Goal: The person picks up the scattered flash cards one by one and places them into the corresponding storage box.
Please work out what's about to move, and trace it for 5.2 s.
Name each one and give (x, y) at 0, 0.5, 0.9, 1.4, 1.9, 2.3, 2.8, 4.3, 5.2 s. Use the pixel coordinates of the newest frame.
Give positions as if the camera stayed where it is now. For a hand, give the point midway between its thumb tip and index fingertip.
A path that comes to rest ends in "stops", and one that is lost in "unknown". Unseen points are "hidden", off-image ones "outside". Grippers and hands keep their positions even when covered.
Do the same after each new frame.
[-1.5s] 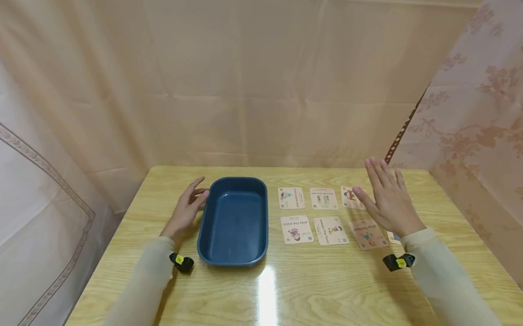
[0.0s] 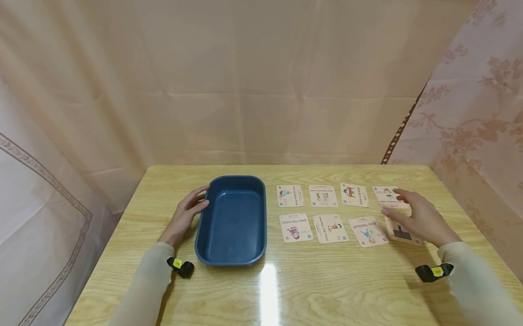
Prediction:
flash card with dark blue block picture: (402, 231) (401, 228) (401, 228) (404, 229) (405, 229) (405, 229) (407, 228) (337, 188) (267, 198)
right hand: (388, 199) (405, 227) (408, 230) (412, 231) (413, 229) (417, 223) (421, 222) (355, 191) (287, 199)

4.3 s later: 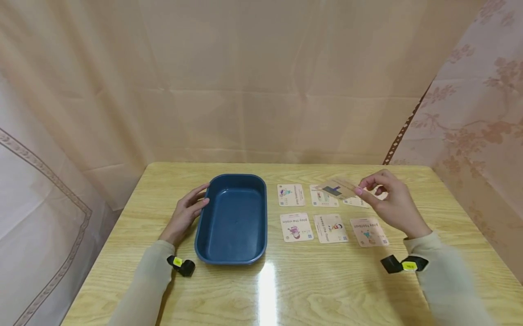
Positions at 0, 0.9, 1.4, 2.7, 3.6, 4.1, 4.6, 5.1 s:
flash card with dark blue block picture: (338, 188) (268, 198) (256, 208) (229, 217) stops
right hand: (357, 192) (288, 199) (274, 207) (270, 208) (342, 213) (367, 229) stops

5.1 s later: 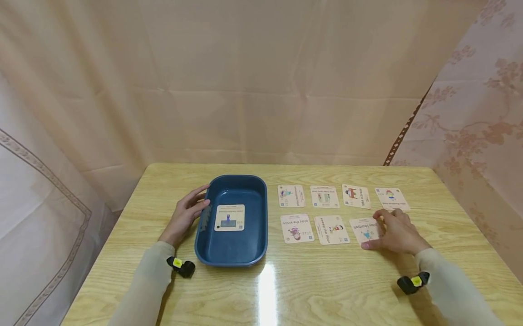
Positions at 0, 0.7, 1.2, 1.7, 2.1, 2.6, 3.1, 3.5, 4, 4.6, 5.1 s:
play football flash card: (367, 233) (369, 233) (379, 230) (384, 224) (370, 211) (335, 199) (301, 197) (274, 198) (261, 207) (256, 211) (237, 232)
right hand: (368, 232) (373, 230) (391, 221) (399, 223) (386, 212) (350, 202) (315, 200) (291, 201) (278, 209) (272, 215) (272, 217)

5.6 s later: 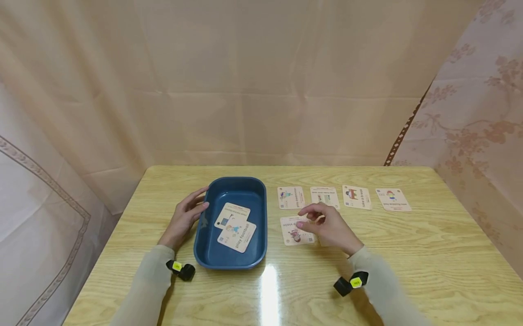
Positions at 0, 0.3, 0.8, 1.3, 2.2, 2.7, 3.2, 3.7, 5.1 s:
flash card with red and yellow figure: (330, 233) (330, 233) (332, 231) (332, 231) (335, 232) (337, 238) (319, 227) (278, 215) (233, 248)
right hand: (299, 221) (321, 223) (334, 231) (334, 231) (344, 223) (351, 231) (335, 223) (296, 212) (274, 219)

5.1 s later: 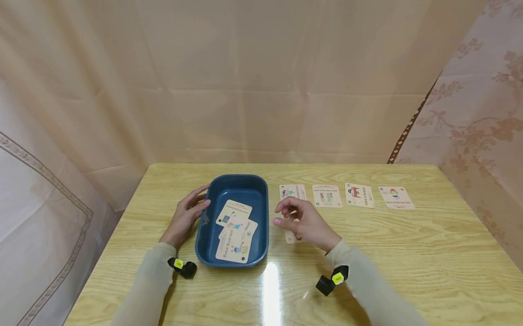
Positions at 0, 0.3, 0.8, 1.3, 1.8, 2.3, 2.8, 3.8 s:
play the violin flash card: (292, 235) (292, 235) (298, 227) (298, 228) (295, 227) (291, 227) (288, 222) (271, 209)
right hand: (276, 217) (292, 218) (306, 226) (306, 229) (308, 227) (307, 232) (307, 229) (293, 215)

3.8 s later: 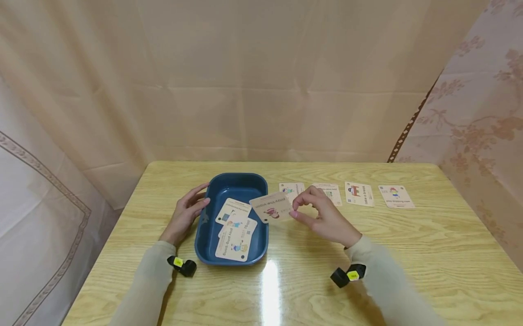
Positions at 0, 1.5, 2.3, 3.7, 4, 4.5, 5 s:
play the violin flash card: (271, 207) (241, 235) stops
flash card with teal figure: (292, 191) (292, 191) (292, 193) (291, 197) (292, 203) (284, 195) (262, 203)
right hand: (293, 214) (295, 199) (297, 194) (304, 190) (307, 196) (302, 190) (278, 195)

